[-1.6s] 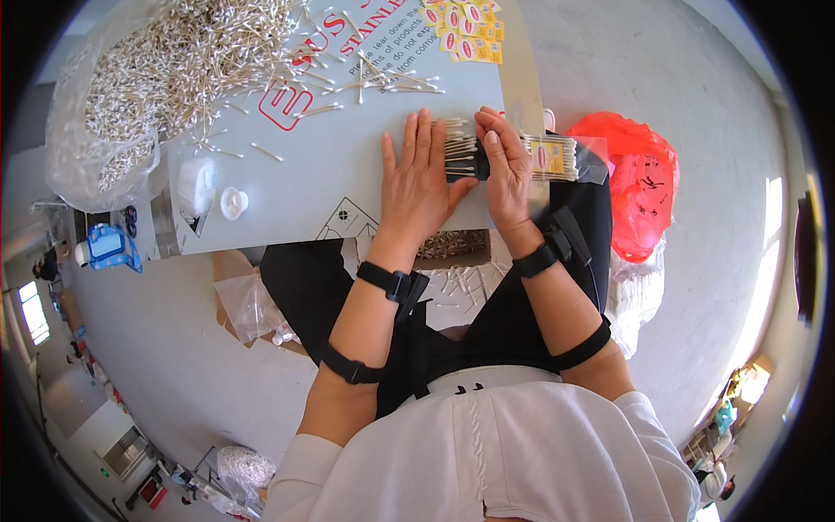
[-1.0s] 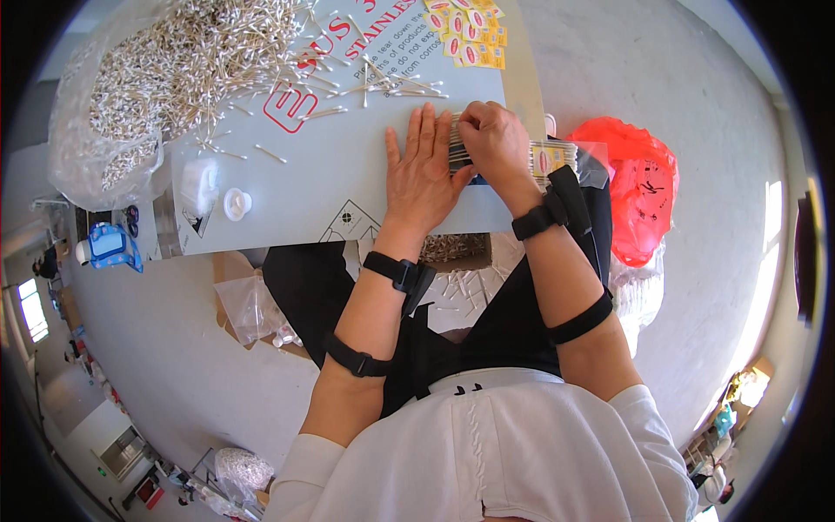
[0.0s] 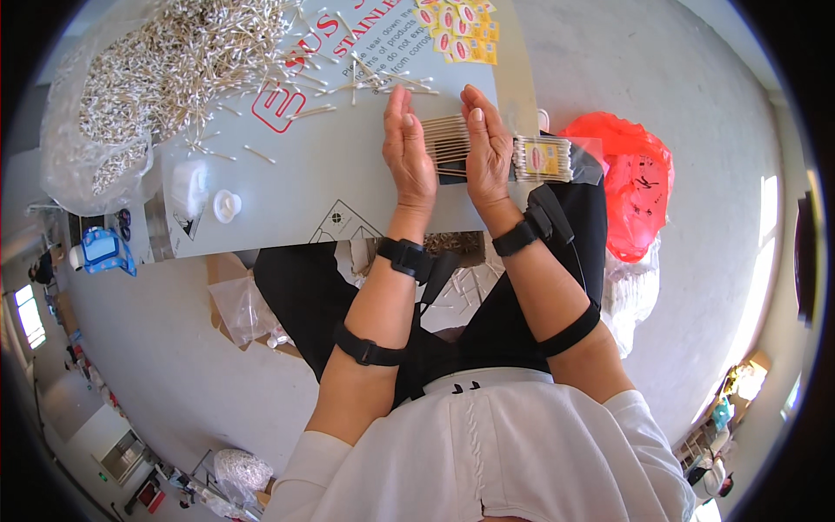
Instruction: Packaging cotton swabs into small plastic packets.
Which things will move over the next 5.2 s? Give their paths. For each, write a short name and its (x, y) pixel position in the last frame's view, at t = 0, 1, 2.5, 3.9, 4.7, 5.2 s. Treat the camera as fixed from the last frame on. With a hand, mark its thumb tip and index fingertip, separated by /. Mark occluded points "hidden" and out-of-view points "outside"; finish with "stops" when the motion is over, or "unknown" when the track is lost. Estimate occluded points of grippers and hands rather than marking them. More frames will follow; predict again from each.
row of wooden cotton swabs: (446, 142) (457, 143) (453, 152) (438, 152) (435, 155) (441, 153)
left hand: (395, 117)/(382, 91) (435, 113)/(419, 84) (439, 156)/(439, 156) (407, 174)/(403, 168) (391, 124)/(388, 98) (434, 186)/(405, 132)
right hand: (476, 108)/(471, 88) (481, 104)/(468, 86) (463, 176)/(459, 166) (454, 168)/(453, 152) (466, 124)/(465, 98) (477, 165)/(488, 131)

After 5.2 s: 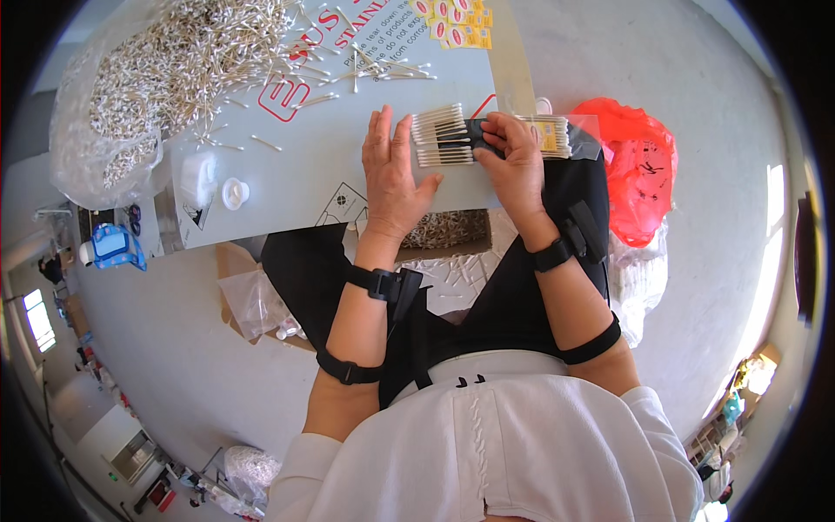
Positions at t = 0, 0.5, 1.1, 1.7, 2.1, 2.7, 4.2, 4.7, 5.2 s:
row of wooden cotton swabs: (441, 136) (448, 133) (448, 133) (449, 133) (447, 133) (449, 137) (448, 147) (455, 144) (474, 139)
left hand: (435, 169)/(404, 116) (458, 176)/(426, 118) (460, 174)/(427, 119) (461, 173)/(426, 119) (460, 174)/(427, 119) (461, 174)/(427, 119) (458, 172)/(427, 124) (435, 121)/(423, 96) (462, 128)/(443, 94)
right hand: (477, 147)/(486, 114) (480, 156)/(476, 139) (474, 156)/(472, 142) (474, 152)/(472, 143) (468, 146)/(467, 127) (468, 140)/(465, 126) (471, 95)/(467, 86) (472, 125)/(467, 104) (495, 122)/(492, 98)

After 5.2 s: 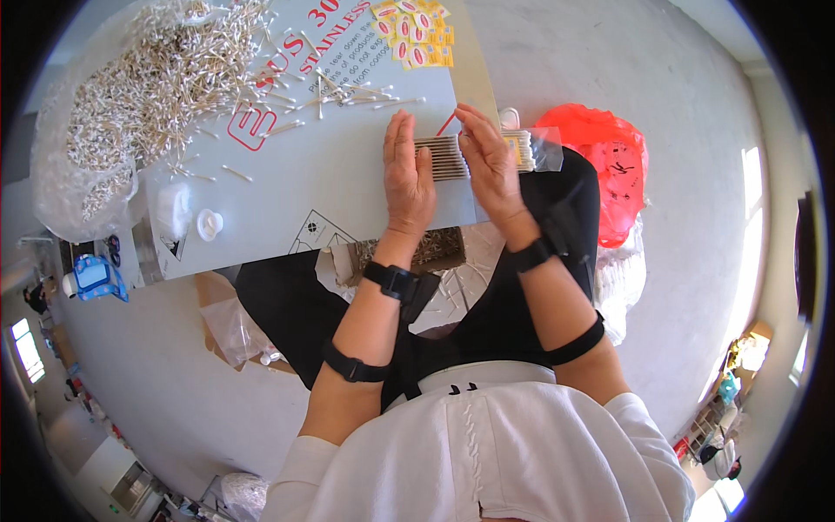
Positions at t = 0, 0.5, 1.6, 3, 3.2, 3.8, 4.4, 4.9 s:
row of wooden cotton swabs: (442, 158) (450, 157) (454, 157) (480, 154) (492, 153) (502, 150) stops
left hand: (430, 148)/(410, 115) (457, 187)/(440, 136) unknown
right hand: (462, 140)/(458, 115) (480, 195)/(477, 150) (472, 177)/(461, 146) (543, 131)/(534, 119) (531, 128)/(521, 118) (543, 127)/(559, 114) (406, 134)/(406, 128) (388, 107)/(395, 78)

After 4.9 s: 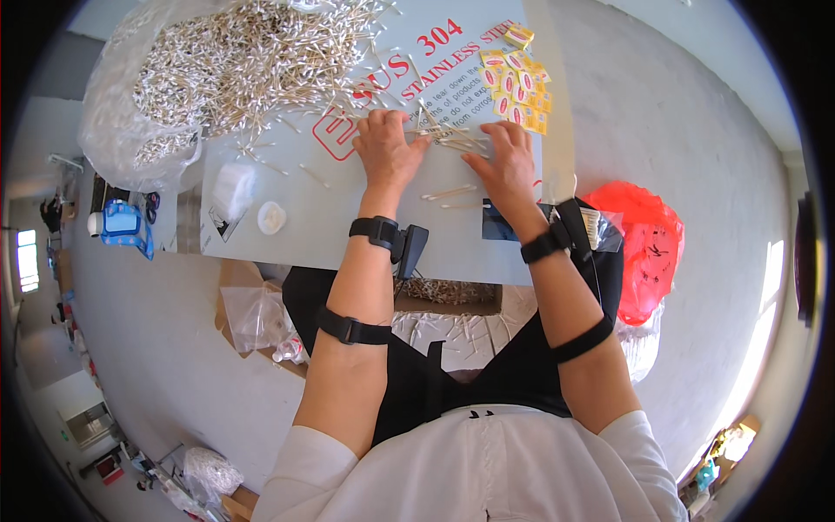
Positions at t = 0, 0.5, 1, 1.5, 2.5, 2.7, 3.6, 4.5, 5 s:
small bunch of wooden cotton swabs: (450, 137) (450, 198) (439, 202) (446, 202) (447, 208) (440, 209) (455, 217) (464, 202) (470, 207)
left hand: (415, 138)/(405, 117) (423, 165)/(425, 163) (427, 138)/(429, 135) (398, 154)/(394, 151) (428, 233)/(425, 221) (409, 177)/(406, 161) (439, 181)/(437, 161) (472, 210)/(460, 173) (455, 181)/(443, 156)
right hand: (472, 154)/(486, 129) (469, 199)/(474, 195) (465, 205)/(470, 201) (473, 170)/(471, 164) (475, 196)/(478, 191) (470, 211)/(477, 194) (469, 258)/(476, 205) (469, 216)/(467, 180) (474, 185)/(476, 161)

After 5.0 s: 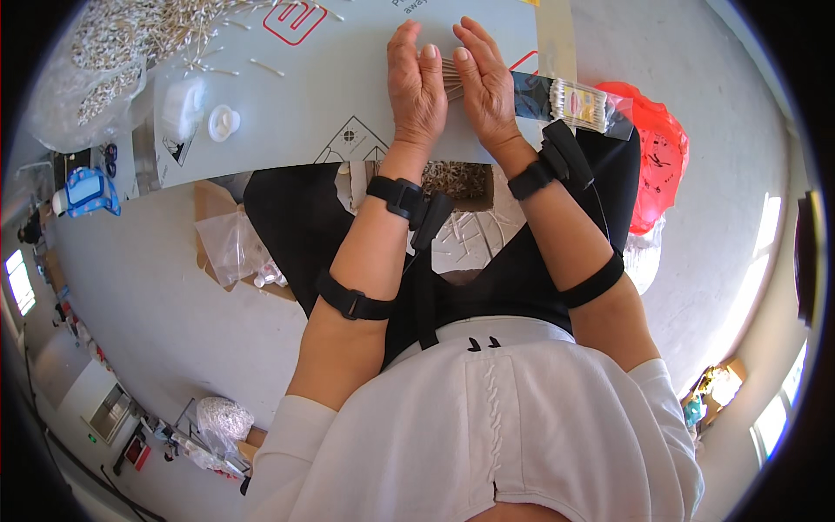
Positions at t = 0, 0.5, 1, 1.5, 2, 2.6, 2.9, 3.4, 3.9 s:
a few double-tipped cotton swabs: hidden hidden hidden hidden hidden (440, 180) (451, 197) (452, 217) (453, 208)
left hand: (431, 47)/(416, 24) (450, 190)/(452, 189) (449, 215)/(459, 204) (453, 225)/(458, 211) (458, 210)/(460, 198) (430, 186)/(435, 183) (443, 207)/(454, 206) (430, 200)/(444, 214) (449, 225)/(442, 212)
right hand: (455, 51)/(456, 29) (518, 59)/(509, 40) (660, 173)/(658, 159) (639, 198)/(641, 184) (635, 184)/(635, 172) (546, 218)/(539, 213) (478, 190)/(465, 182) (466, 177)/(447, 180) (468, 176)/(449, 179)

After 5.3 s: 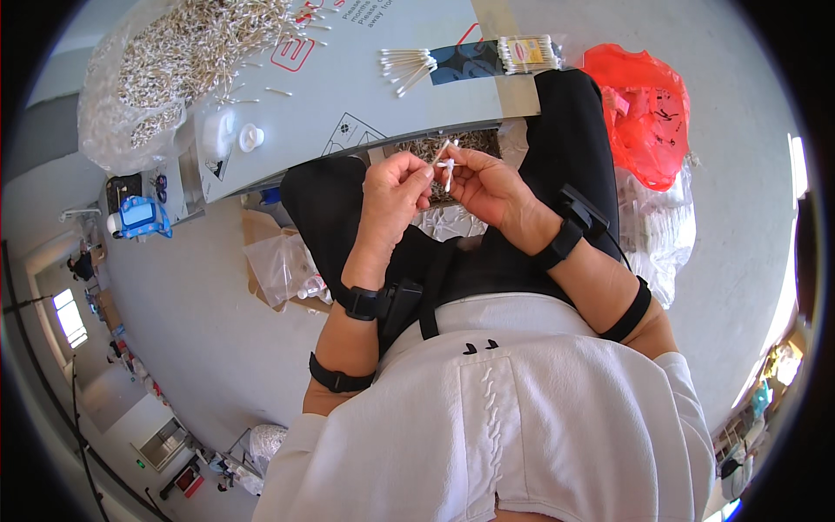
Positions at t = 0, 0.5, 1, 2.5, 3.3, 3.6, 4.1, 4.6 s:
a few double-tipped cotton swabs: (445, 164) (440, 174) (423, 162) (430, 146) (443, 155) stops
left hand: (428, 166)/(433, 175) (431, 146)/(439, 154) (402, 131)/(404, 141) (432, 140)/(435, 144) (441, 151)/(446, 158) stops
right hand: (454, 145)/(443, 151) (445, 155)/(432, 160) (453, 140)/(428, 167) (439, 157)/(433, 161) (448, 141)/(440, 136) (450, 138)/(446, 136) (453, 137)/(452, 138) (455, 138)/(454, 139)

